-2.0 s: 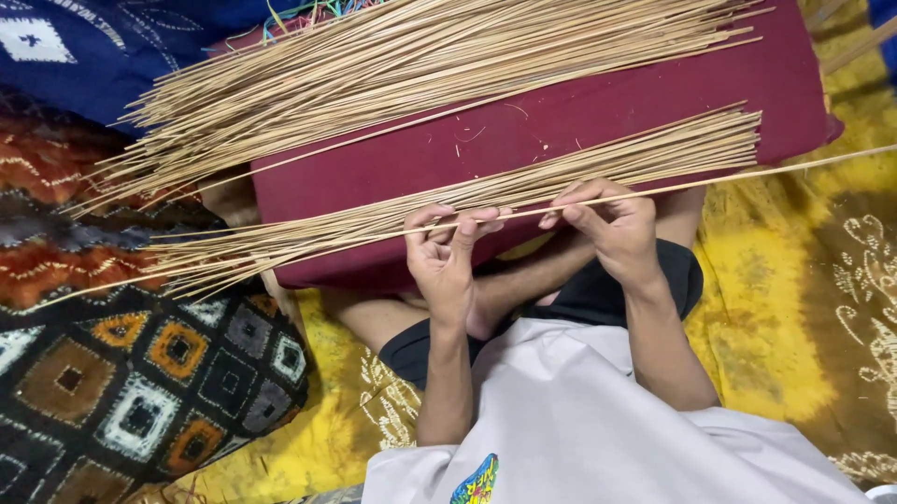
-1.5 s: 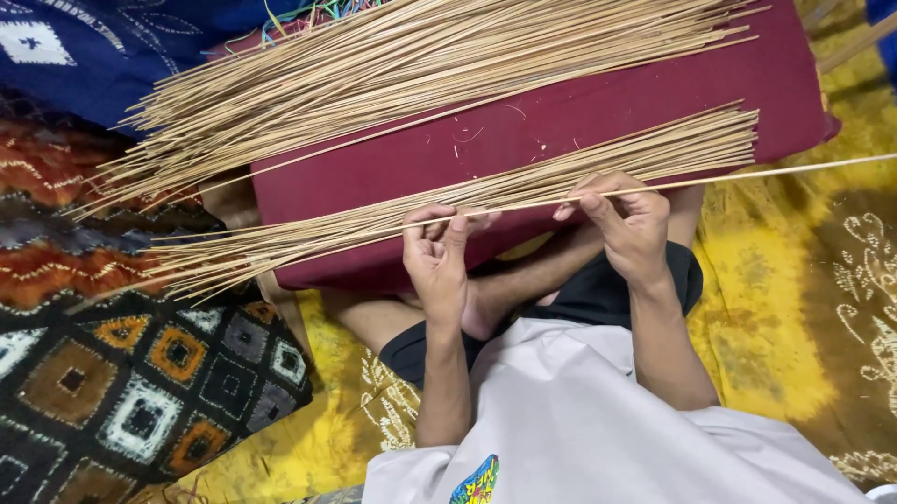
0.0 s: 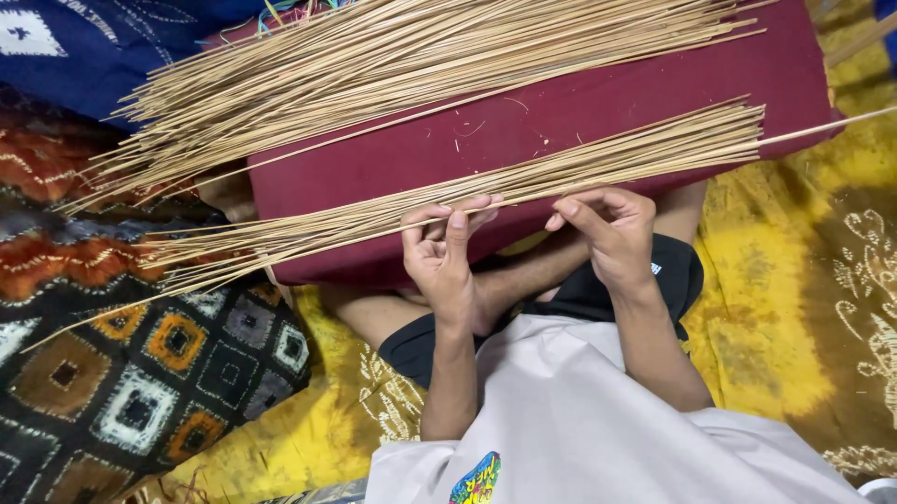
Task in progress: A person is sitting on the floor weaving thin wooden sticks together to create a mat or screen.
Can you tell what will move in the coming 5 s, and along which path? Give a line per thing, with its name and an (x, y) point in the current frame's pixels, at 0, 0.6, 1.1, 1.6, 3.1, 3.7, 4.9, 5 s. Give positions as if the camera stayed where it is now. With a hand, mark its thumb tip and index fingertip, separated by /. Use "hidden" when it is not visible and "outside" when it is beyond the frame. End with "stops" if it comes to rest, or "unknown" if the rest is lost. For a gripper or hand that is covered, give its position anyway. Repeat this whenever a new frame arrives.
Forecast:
thin wooden stick: (474, 210) (478, 210) (473, 212) (438, 240) (381, 235) (338, 246) (270, 250) (264, 252)
left hand: (458, 210)/(446, 212) (464, 211)/(452, 214) (466, 211)/(454, 215) (526, 214)/(514, 218) (483, 207)/(451, 209) (472, 210)/(455, 221) (496, 209)/(484, 214) (494, 211)/(484, 215)
right hand: (558, 204)/(557, 205) (568, 191)/(562, 194) (529, 223)/(532, 236) (583, 185)/(563, 219) (579, 189)/(571, 201) (599, 189)/(576, 199) (583, 200)/(567, 214) (583, 194)/(577, 228)

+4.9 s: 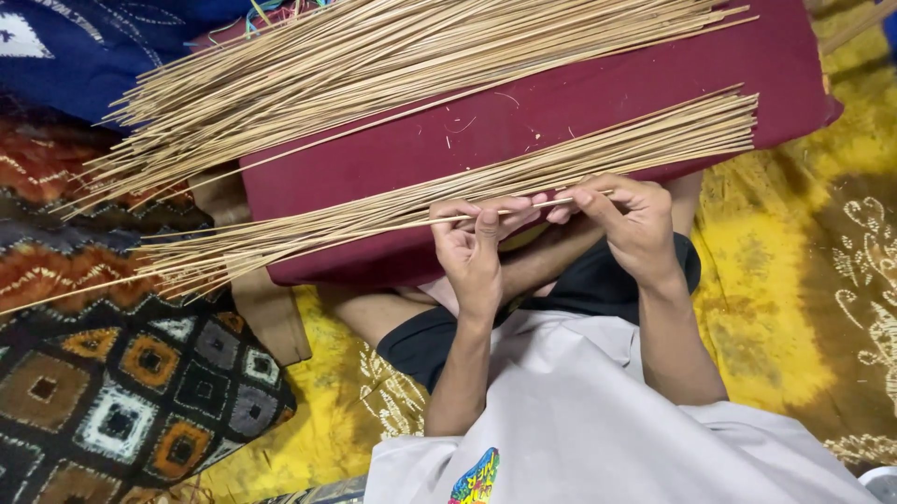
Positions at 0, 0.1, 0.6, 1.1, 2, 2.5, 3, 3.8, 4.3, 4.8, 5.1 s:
thin wooden stick: (259, 251) (253, 253) (256, 258) (307, 242) hidden hidden hidden hidden hidden hidden hidden
thin wooden stick: (443, 102) (443, 102) (443, 102) (443, 102) (443, 102) (447, 83) (449, 98) (530, 188) (682, 174) (726, 183) (733, 226)
left hand: (487, 205)/(475, 209) (485, 207)/(475, 211) (437, 208)/(426, 213) (467, 222)/(461, 215) (417, 191)/(409, 176) (428, 141)/(406, 115) (326, 138)/(355, 137) (374, 210)/(406, 206) (451, 203)/(467, 204) (449, 212)/(465, 211) (444, 208)/(461, 209)
right hand: (575, 193)/(560, 208) (575, 187)/(570, 222) (595, 183)/(594, 185) (574, 185)/(575, 185) (618, 123)/(626, 112) (536, 60)/(539, 54) (590, 60)/(583, 44) (638, 141)/(613, 166) (572, 193)/(559, 193) (557, 202)/(544, 205) (543, 219)/(533, 220)

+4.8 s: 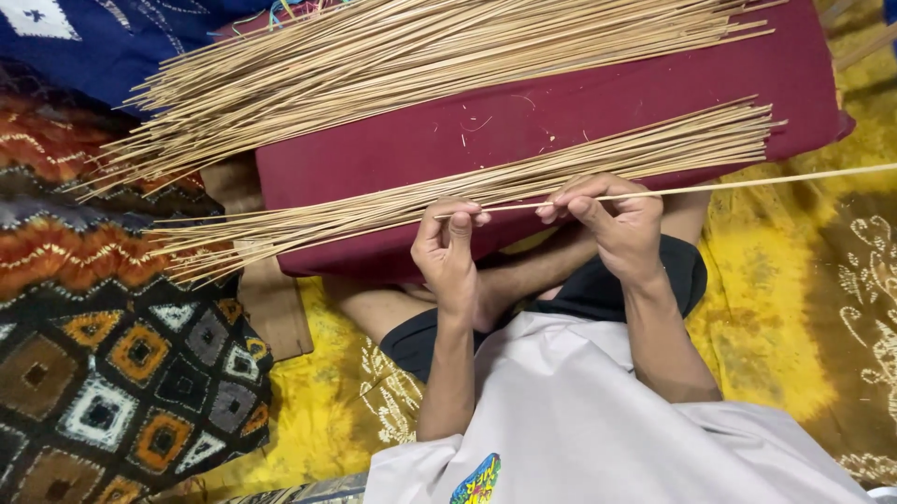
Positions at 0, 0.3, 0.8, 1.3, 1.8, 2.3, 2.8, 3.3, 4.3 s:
thin wooden stick: (750, 183) (756, 225) (750, 230) (790, 198) (802, 195) (800, 225) (811, 202) stops
left hand: (462, 209)/(478, 209) (457, 204)/(473, 206) (461, 210)/(489, 205) (484, 212)/(499, 203) (503, 217)/(508, 207) (470, 221)/(507, 246) (506, 216)/(517, 220) (523, 221)/(517, 205) (481, 206)/(491, 210)
right hand: (570, 202)/(556, 205) (556, 219)/(546, 220) (602, 193)/(565, 198) (598, 194)/(571, 196) (593, 193)/(567, 205) (574, 221)/(552, 231) (601, 203)/(575, 214) stops

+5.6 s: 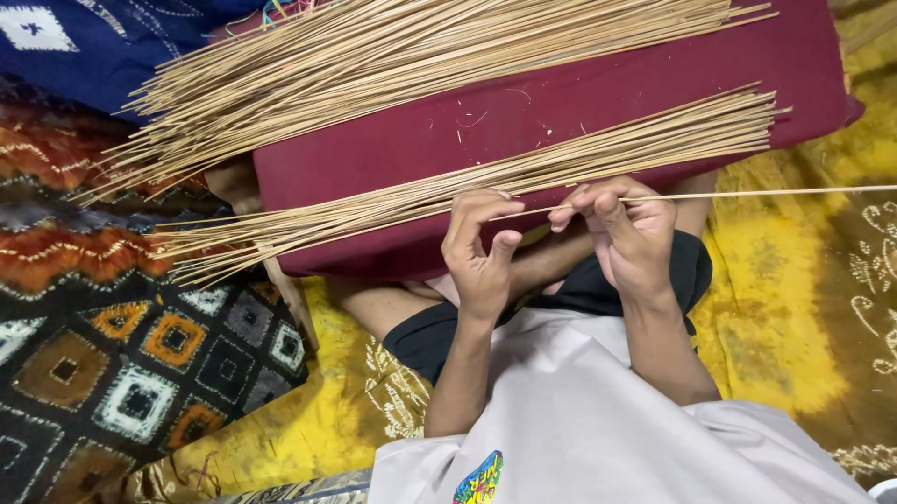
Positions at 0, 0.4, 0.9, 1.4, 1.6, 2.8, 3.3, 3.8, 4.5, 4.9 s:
thin wooden stick: (820, 190) (824, 193) (826, 193) (820, 191) (821, 193) (824, 182) (821, 183) (820, 194) (815, 170) (810, 176)
left hand: (518, 234)/(525, 206) (524, 216)/(514, 201) (525, 213)/(522, 214) (476, 207)/(481, 205) (514, 212)/(511, 208) (514, 220)/(516, 186) (524, 219)/(529, 208) (520, 214)/(528, 204) (507, 217)/(508, 213) (506, 221)/(513, 216)
right hand: (605, 197)/(580, 206) (596, 200)/(575, 206) (583, 204)/(565, 216) (588, 199)/(569, 211) (586, 201)/(566, 210) (603, 183)/(579, 193) (617, 178)/(591, 193) (616, 175)/(589, 188) (595, 183)/(570, 197) (583, 198)/(572, 207)

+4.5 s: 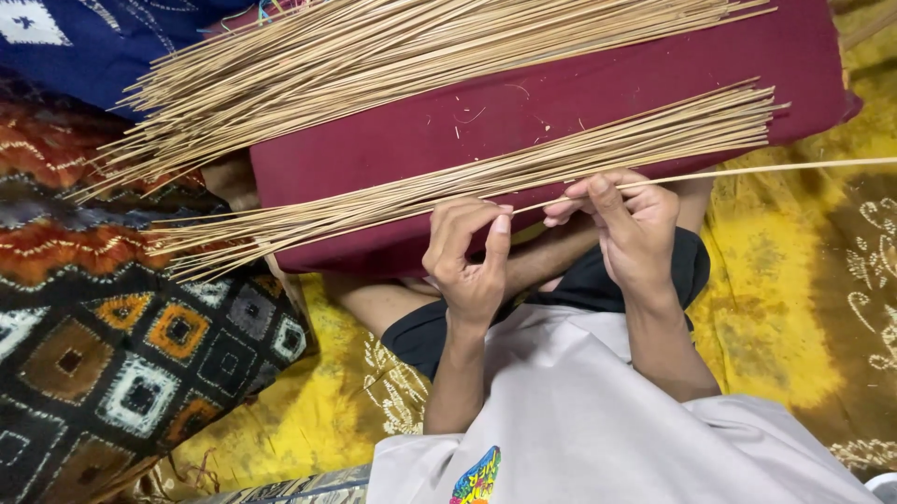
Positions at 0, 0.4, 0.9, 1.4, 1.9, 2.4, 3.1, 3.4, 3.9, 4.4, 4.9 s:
thin wooden stick: (820, 164) (815, 170) (813, 164) (813, 158) (811, 167) (808, 166) (803, 158) (783, 163) (753, 154) (753, 154) (744, 169)
left hand: (507, 213)/(509, 208) (507, 216)/(513, 211) (517, 220)/(521, 212) (514, 222)/(514, 210) (478, 227)/(490, 224) (482, 220)/(511, 216) (503, 220)/(516, 213) (484, 217)/(499, 214) (444, 213)/(470, 210) (464, 213)/(488, 216) (443, 212)/(467, 226)
right hand: (597, 178)/(571, 193) (584, 194)/(573, 203) (602, 186)/(586, 199) (600, 186)/(583, 197) (571, 196)/(559, 211) (552, 208)/(545, 213) (540, 201)/(530, 205) (550, 189)/(539, 196) (570, 177)/(556, 198) (547, 191)/(545, 199) (578, 191)/(561, 198)

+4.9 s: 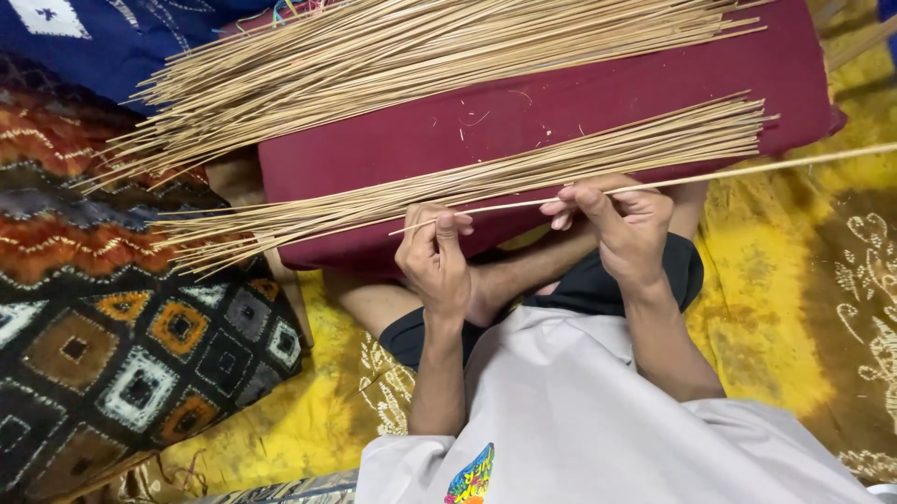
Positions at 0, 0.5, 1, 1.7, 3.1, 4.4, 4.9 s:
thin wooden stick: (743, 171) (736, 181) (734, 174) (681, 147) (608, 195) (590, 195) (537, 200)
left hand: (449, 208)/(472, 223) (483, 208)/(498, 229) (480, 208)/(505, 214) (466, 224)/(494, 224) (452, 219)/(479, 217) (508, 205)/(518, 201) (475, 203)/(471, 201)
right hand: (581, 190)/(564, 197) (559, 206)/(549, 211) (562, 200)/(550, 204) (554, 193)/(549, 229) (565, 194)/(555, 192) stops

